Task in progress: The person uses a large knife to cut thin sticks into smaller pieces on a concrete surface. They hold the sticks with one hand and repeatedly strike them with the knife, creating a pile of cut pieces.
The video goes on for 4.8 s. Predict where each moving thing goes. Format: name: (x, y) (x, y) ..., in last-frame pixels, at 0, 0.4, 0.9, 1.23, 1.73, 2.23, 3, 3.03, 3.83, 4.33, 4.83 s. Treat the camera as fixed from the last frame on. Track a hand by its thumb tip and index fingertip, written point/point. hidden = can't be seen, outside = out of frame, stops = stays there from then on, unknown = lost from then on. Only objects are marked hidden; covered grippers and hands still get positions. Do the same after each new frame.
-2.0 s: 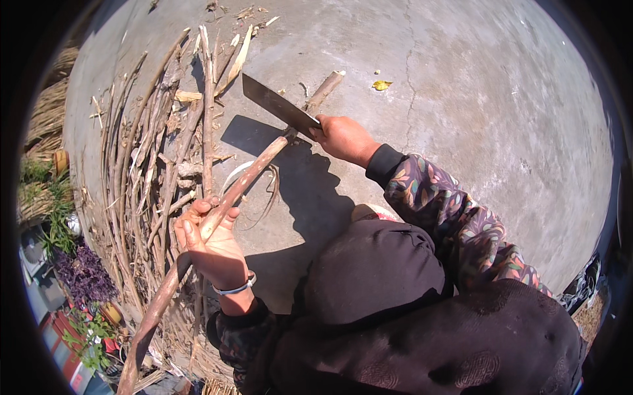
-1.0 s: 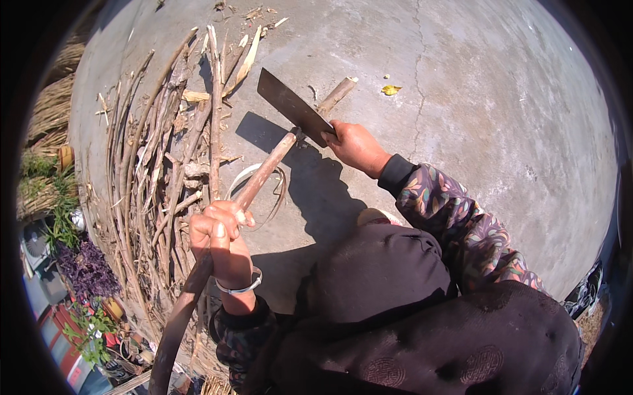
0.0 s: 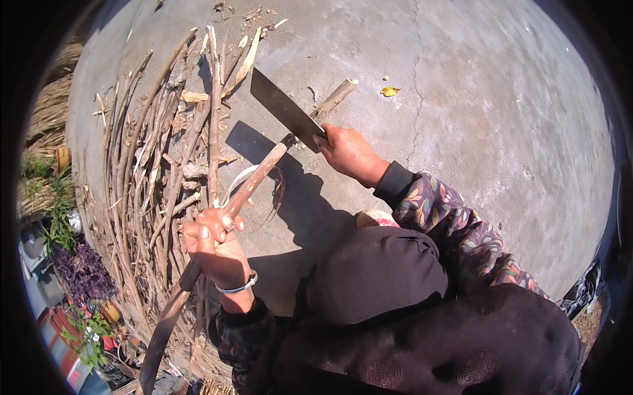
large cleaver knife: (289, 111) (281, 121) (294, 115) (291, 117) (294, 120) (291, 117) (320, 97) (320, 97) (319, 98) (309, 102) (299, 103)
long curved brown branch: (229, 212) (237, 212) (239, 214) (235, 216) (238, 216) (237, 217) (257, 202) (260, 202) (254, 193) (263, 195) (258, 199)
left hand: (199, 229)/(210, 238) (215, 230)/(224, 241) (217, 229)/(225, 239) (214, 228)/(222, 238) (216, 228)/(224, 240) (214, 230)/(222, 241) (255, 235)/(245, 244) (257, 234)/(246, 243) (235, 211)/(221, 201) (258, 215)/(247, 204) (251, 221)/(242, 214)
right hand: (312, 138)/(319, 134) (316, 145)/(323, 142) (323, 142)/(331, 140) (316, 141)/(325, 138) (320, 142)/(329, 142) (318, 145)/(326, 144) (337, 119)/(339, 127) (337, 119)/(340, 127) (339, 125)/(345, 130) (333, 133)/(342, 132) (329, 132)/(336, 128)

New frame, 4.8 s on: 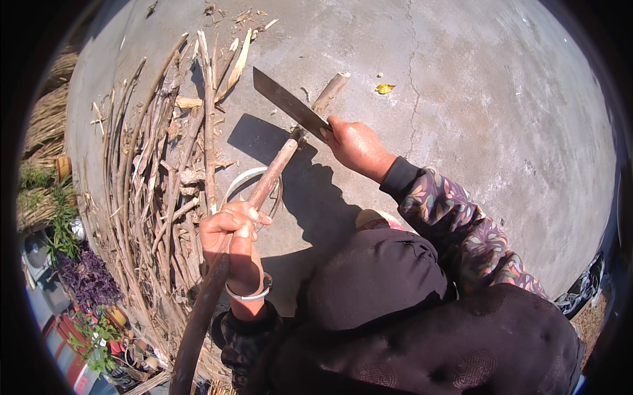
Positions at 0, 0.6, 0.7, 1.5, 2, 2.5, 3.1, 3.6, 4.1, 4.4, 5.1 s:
large cleaver knife: (292, 105) (275, 71) (281, 102) (266, 72) (280, 104) (286, 106) (285, 107) (287, 107) stops
long curved brown branch: (251, 206) (241, 208) (241, 206) (237, 209) (238, 208) (241, 209) (236, 211) (235, 204) (247, 203) (252, 200) (253, 199)
left hand: (244, 228)/(236, 222) (227, 231)/(220, 224) (226, 230)/(219, 223) (220, 226)/(212, 221) (223, 224)/(216, 218) (227, 225)/(218, 220) (224, 217)/(213, 206) (209, 210)/(201, 213) (225, 218)/(225, 221) (230, 226)/(236, 226) (230, 230)/(237, 237)

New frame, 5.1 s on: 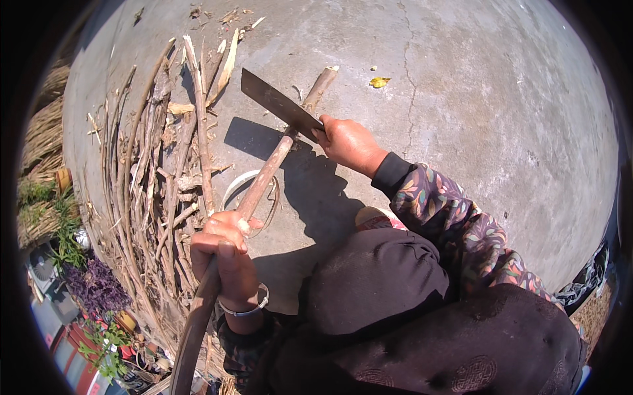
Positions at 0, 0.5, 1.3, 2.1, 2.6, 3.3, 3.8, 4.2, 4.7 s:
large cleaver knife: (282, 106) (282, 106) (270, 100) (279, 111) (275, 98) (278, 113) (275, 106) (274, 107) (263, 99)
long curved brown branch: (244, 210) (243, 206) (228, 214) (221, 220) (222, 220) (245, 215) (248, 216) (242, 216) (233, 219)
left hand: (223, 245)/(232, 249) (217, 236)/(225, 243) (197, 238)/(211, 244) (187, 234)/(205, 238) (185, 238)/(206, 239) (237, 239)/(238, 248) (246, 240)/(243, 248) (235, 239)/(235, 247) (222, 240)/(223, 249)
right hand: (317, 135)/(328, 135) (318, 136)/(328, 135) (309, 133)/(319, 129) (311, 140)/(318, 135) (315, 136)/(321, 130) (316, 139)/(323, 134) (316, 131)/(322, 127) (309, 132)/(317, 126) (312, 129)/(316, 122)

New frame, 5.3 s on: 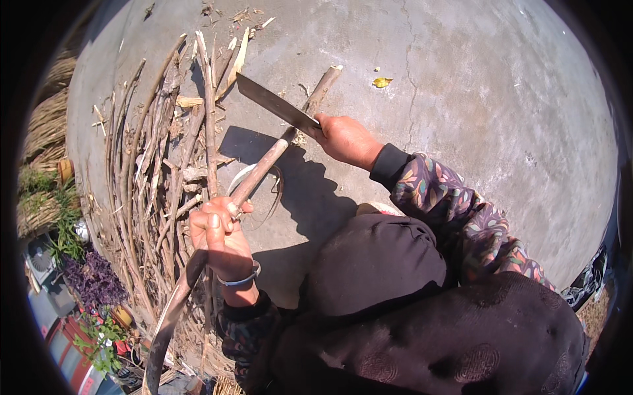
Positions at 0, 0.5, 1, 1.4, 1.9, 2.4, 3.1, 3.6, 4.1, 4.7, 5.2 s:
large cleaver knife: (278, 106) (278, 108) (279, 108) (283, 106) (270, 92) (265, 73) (280, 102) (267, 92) (270, 113) (275, 111) (281, 95)
long curved brown branch: (233, 203) (243, 198) (238, 198) (248, 197) (264, 192) (246, 194) (239, 194) (242, 194) (236, 200) (233, 196) (255, 197)
left hand: (213, 217)/(219, 229) (231, 213)/(234, 224) (241, 198)/(223, 200) (238, 201)/(240, 203) (269, 210)/(269, 223) (239, 207)/(243, 222) (221, 210)/(230, 222) (228, 210)/(234, 222) (222, 201)/(229, 202) (208, 209)/(220, 209) (250, 218)/(251, 230)
right hand: (316, 132)/(323, 128) (320, 131)/(323, 128) (319, 135)/(325, 131) (320, 134)/(327, 130) (315, 124)/(325, 121) (320, 117)/(324, 111) (310, 123)/(319, 119) (309, 121)/(315, 114) (322, 135)/(324, 132) (320, 135)/(324, 131) (321, 124)/(324, 119)

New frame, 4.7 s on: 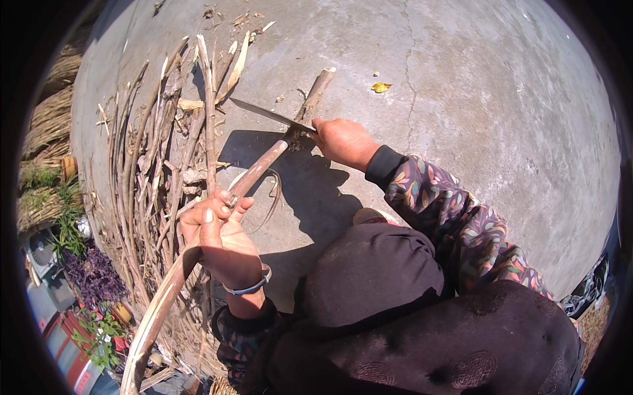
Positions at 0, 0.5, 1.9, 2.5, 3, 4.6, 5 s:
large cleaver knife: (274, 116) (279, 100) (276, 102) (271, 113) (296, 109) (256, 93) (274, 118)
long curved brown branch: (226, 201) (248, 203) (232, 208) (235, 209) (252, 204) (259, 210) (247, 213)
left hand: (203, 214)/(214, 214) (242, 224)/(244, 235) (213, 225)/(219, 236) (223, 223)/(228, 237) (256, 227)/(250, 240) (271, 238)/(262, 248) (248, 230)/(238, 224)
right hand: (318, 141)/(323, 136) (318, 130)/(322, 125) (311, 131)/(320, 128) (308, 131)/(318, 130) (321, 131)/(329, 136) (310, 131)/(316, 128) (318, 139)/(323, 137)

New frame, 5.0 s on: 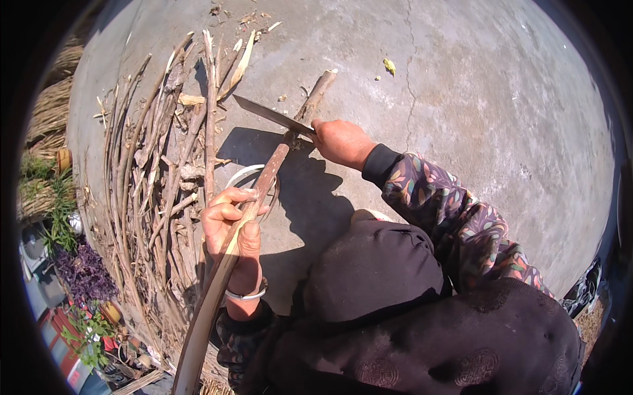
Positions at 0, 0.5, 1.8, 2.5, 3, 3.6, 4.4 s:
large cleaver knife: (276, 117) (290, 109) (261, 112) (277, 117) (281, 115) (256, 98) (277, 113)
long curved brown branch: (251, 205) (261, 201) (272, 203) (273, 205) (276, 199) (278, 200) (250, 198)
left hand: (253, 222)/(241, 217) (266, 225)/(255, 234) (290, 235)/(277, 244) (298, 227)/(279, 232) (298, 217)/(280, 230) (303, 225)/(283, 233) (251, 218)/(240, 230)
right hand: (319, 140)/(323, 138) (316, 135)/(324, 136) (309, 132)/(314, 127) (318, 135)/(324, 135) (313, 135)/(322, 131) (304, 125)/(313, 121) (317, 133)/(322, 130)

